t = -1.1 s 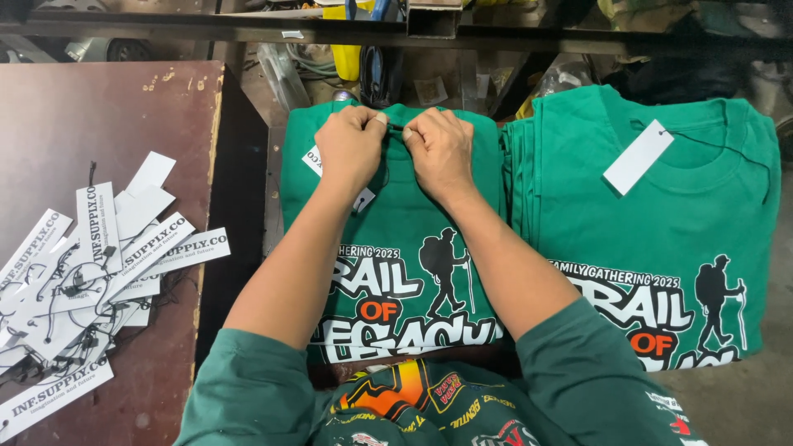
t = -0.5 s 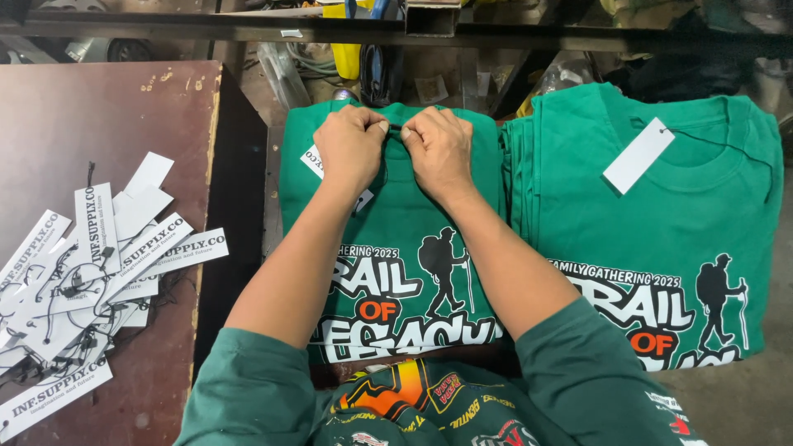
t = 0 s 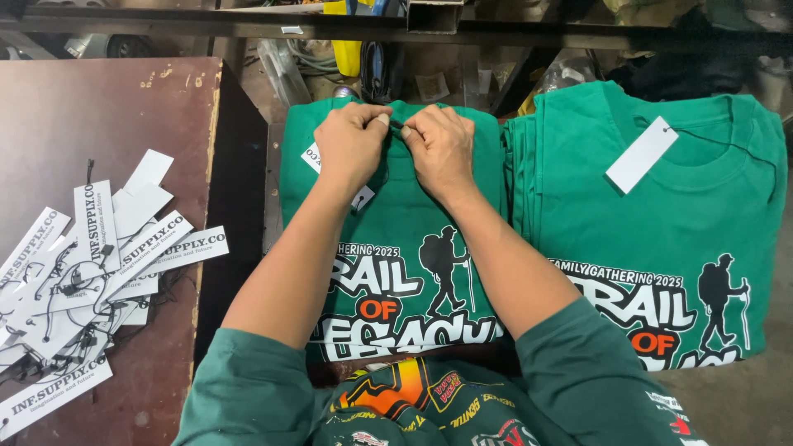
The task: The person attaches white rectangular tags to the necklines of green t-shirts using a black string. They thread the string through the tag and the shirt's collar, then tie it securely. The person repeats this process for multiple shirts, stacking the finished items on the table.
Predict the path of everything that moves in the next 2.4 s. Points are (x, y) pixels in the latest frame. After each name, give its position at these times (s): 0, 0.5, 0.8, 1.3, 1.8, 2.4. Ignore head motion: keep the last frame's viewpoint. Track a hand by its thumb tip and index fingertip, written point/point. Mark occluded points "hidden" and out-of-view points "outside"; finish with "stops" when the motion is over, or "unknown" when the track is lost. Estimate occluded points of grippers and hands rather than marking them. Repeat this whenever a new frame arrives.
white paper tag with black string: (337, 176) (337, 175) (333, 172) (337, 171) (338, 172) (369, 150)
left hand: (383, 119)/(391, 114) (383, 124)/(381, 127) (384, 121)/(384, 123) (394, 125)/(389, 127) (385, 113)/(388, 116) (388, 115)/(390, 114)
right hand: (401, 128)/(409, 136) (405, 133)/(408, 132) (409, 129)/(410, 122) (408, 131)/(413, 120) (425, 117)/(426, 124) (538, 126)/(546, 136)

